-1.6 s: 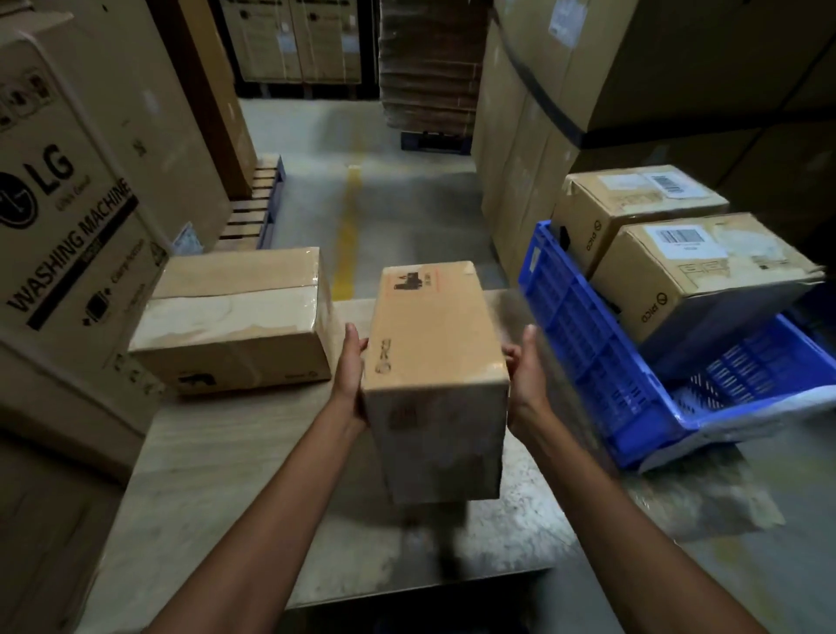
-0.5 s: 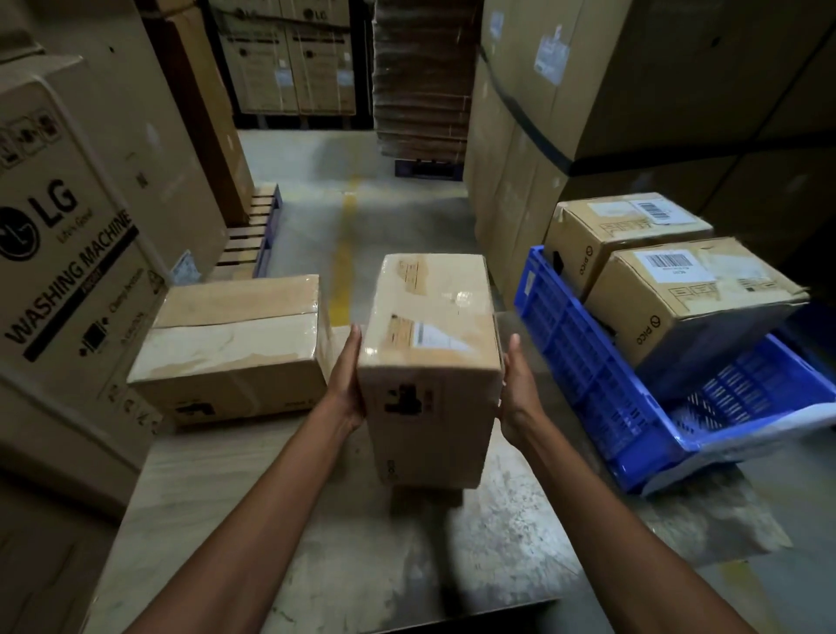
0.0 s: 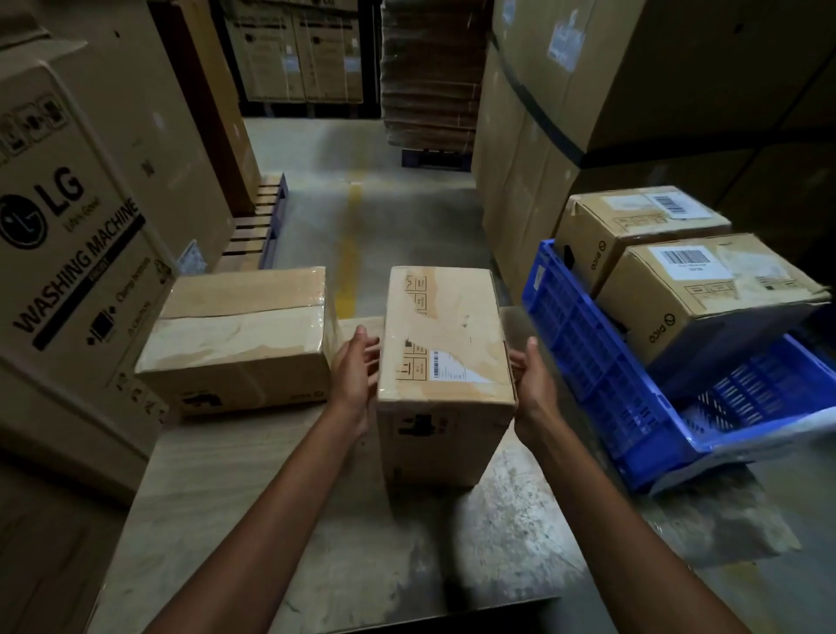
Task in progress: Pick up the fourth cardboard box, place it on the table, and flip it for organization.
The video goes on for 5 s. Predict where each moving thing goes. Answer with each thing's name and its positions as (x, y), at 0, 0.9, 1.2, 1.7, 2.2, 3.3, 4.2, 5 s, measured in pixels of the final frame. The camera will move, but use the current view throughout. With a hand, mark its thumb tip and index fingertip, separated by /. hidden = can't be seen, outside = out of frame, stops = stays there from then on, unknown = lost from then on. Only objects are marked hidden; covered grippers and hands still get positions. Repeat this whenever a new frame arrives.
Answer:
PICO cardboard box with pale taped top: (443, 373) (441, 374) (444, 376) (444, 375) (499, 372) (457, 340) (197, 251) (179, 269)
left hand: (365, 329)/(390, 341) (439, 343)/(437, 317) (433, 321)/(428, 323) (402, 303)/(416, 290) (471, 308)/(478, 290) (383, 284)/(346, 284) (130, 218)/(134, 226) (241, 260)/(232, 236)
right hand: (526, 339)/(492, 353) (444, 351)/(449, 328) (439, 328)/(453, 326) (417, 318)/(439, 310) (491, 326)/(527, 294) (541, 297)/(520, 297) (290, 229)/(292, 215) (256, 257)/(276, 234)

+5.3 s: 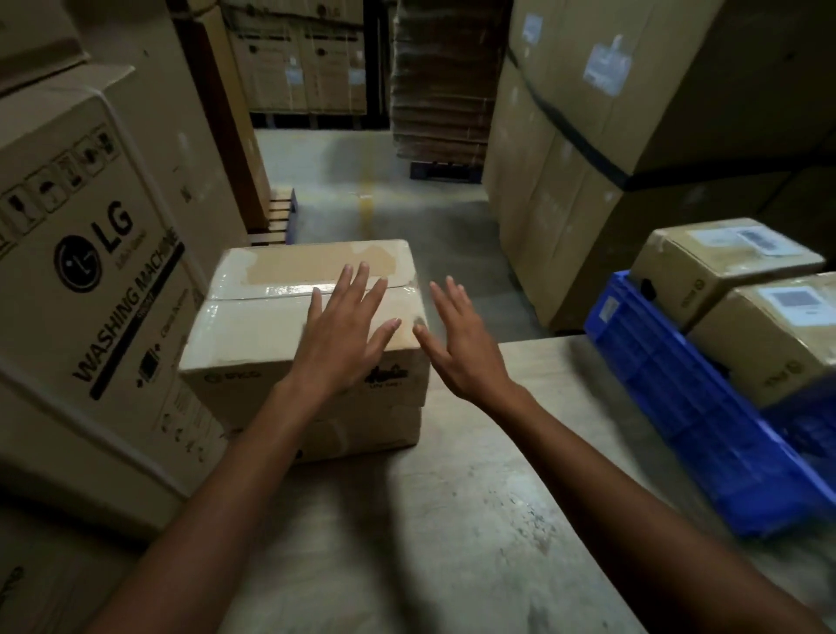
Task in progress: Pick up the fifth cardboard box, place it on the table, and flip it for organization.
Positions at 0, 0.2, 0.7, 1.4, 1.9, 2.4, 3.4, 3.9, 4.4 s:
left hand: (395, 315)/(380, 273) (520, 327)/(506, 275) outside outside outside outside outside outside outside
right hand: (417, 322)/(434, 277) (531, 341)/(560, 290) outside unknown

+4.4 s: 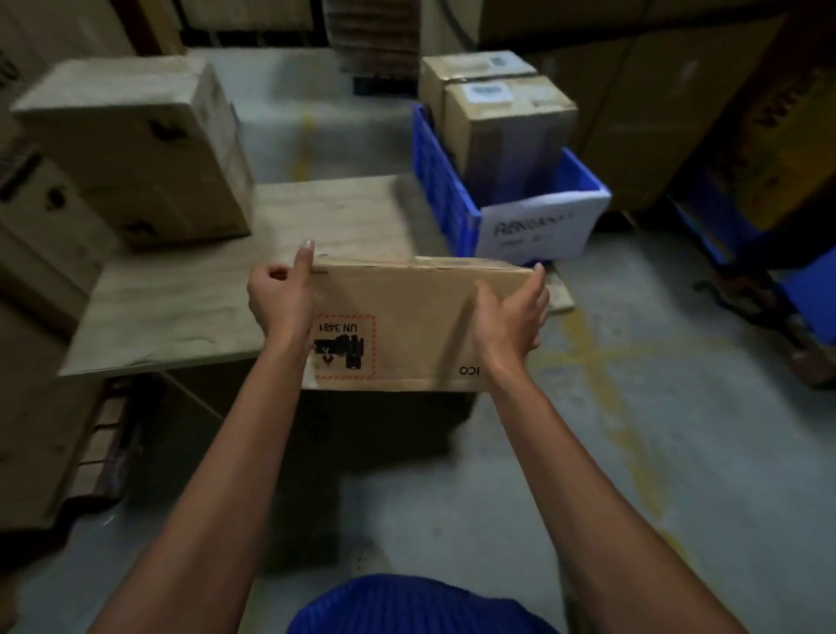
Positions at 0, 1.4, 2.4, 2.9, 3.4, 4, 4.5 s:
PICO cardboard box with tape strip: (411, 324) (317, 208) stops
left hand: (303, 240)/(297, 266) (276, 246)/(275, 240) (288, 209)/(291, 203) (300, 199)/(300, 182) (317, 201)/(319, 191) (317, 228)/(319, 228) (341, 228)/(347, 229)
right hand: (483, 282)/(542, 265) (313, 258)/(315, 231) (292, 212)/(302, 212) (301, 204)/(308, 185) (324, 205)/(336, 196) (333, 231)/(338, 229) (354, 234)/(358, 228)

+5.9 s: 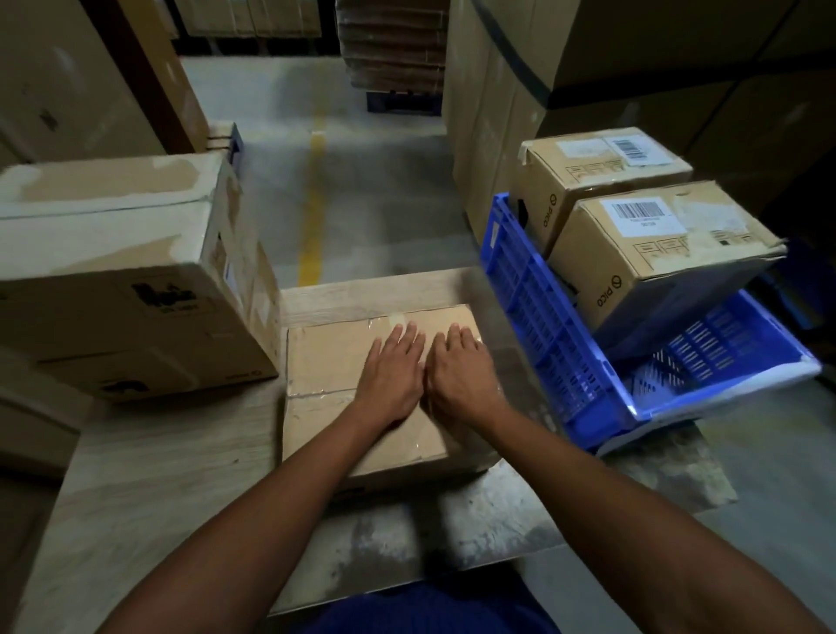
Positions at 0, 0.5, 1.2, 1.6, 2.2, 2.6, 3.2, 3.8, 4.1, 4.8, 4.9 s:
PICO cardboard box with tape strip: (389, 399) (395, 400) (369, 357) stops
left hand: (422, 357)/(422, 327) (330, 337)/(313, 323) (273, 308)/(269, 326) (288, 366)/(281, 373) (333, 412)/(324, 368) (328, 352)/(322, 320) (362, 335)/(360, 301) (391, 394)/(382, 333) (378, 391)/(385, 330) (437, 380)/(426, 304) (435, 375)/(423, 302)
right hand: (429, 363)/(444, 335) (447, 354)/(459, 329) (472, 308)/(490, 323) (461, 346)/(493, 348) (341, 399)/(348, 363) (333, 354)/(340, 327) (368, 336)/(378, 299) (381, 372)/(383, 331) (375, 381)/(388, 327) (415, 362)/(429, 305) (410, 359)/(430, 298)

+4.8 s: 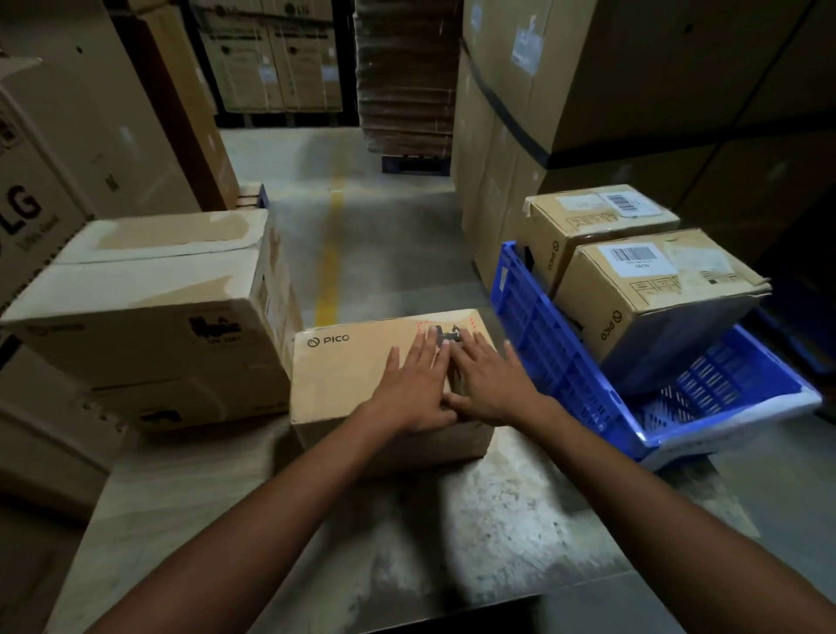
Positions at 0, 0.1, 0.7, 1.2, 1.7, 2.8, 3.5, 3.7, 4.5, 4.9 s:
PICO cardboard box with tape strip: (395, 390) (395, 390) (404, 393) (407, 411) (403, 405) stops
left hand: (456, 406)/(445, 337) (454, 401)/(442, 335) (361, 355)/(326, 331) (351, 362)/(329, 355) (346, 455)/(334, 454) (352, 408)/(351, 406) (371, 381)/(355, 349) (379, 379)/(356, 348) (405, 414)/(406, 396) (407, 433)/(402, 412)
right hand: (436, 388)/(448, 338) (432, 385)/(448, 331) (448, 359)/(480, 330) (473, 363)/(515, 325) (466, 427)/(487, 425) (361, 420)/(373, 409) (359, 401)/(374, 359) (370, 399)/(376, 357) (410, 408)/(419, 383) (416, 427)/(418, 399)

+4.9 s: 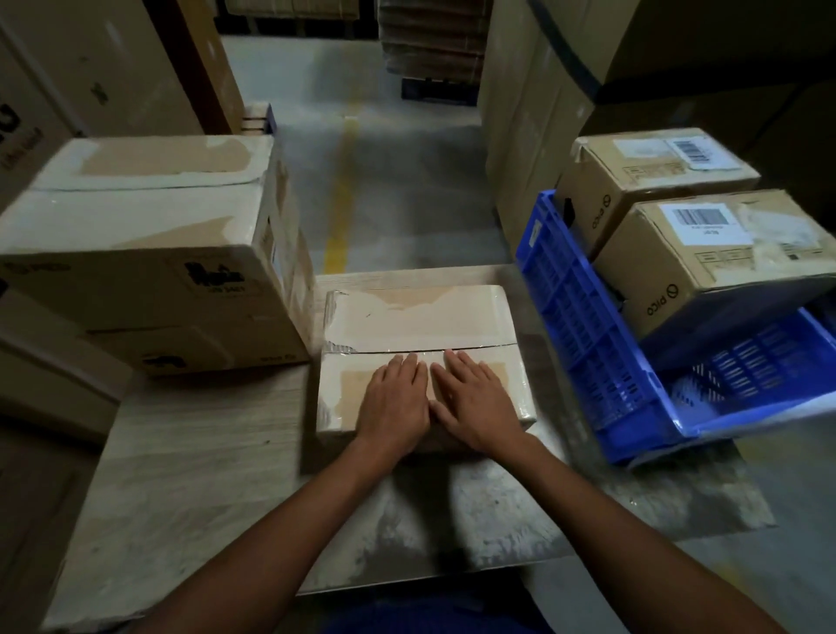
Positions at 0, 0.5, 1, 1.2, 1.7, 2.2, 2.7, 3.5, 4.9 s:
PICO cardboard box with tape strip: (423, 366) (423, 366) (423, 366) (423, 366) (424, 365) (434, 362) (427, 345) (428, 340) (417, 346)
left hand: (422, 401)/(417, 376) (471, 401)/(474, 371) (472, 353)/(466, 324) (447, 326)/(432, 284) (382, 320)/(359, 296) (340, 264)/(318, 265) (346, 348)/(323, 335) (394, 339)/(391, 304) (345, 361)/(327, 349)
right hand: (433, 398)/(435, 364) (475, 403)/(482, 385) (474, 357)/(478, 346) (448, 341)/(466, 300) (444, 339)/(475, 301) (502, 272)/(529, 264) (495, 333)/(511, 328) (403, 337)/(409, 301) (447, 237)/(445, 240)

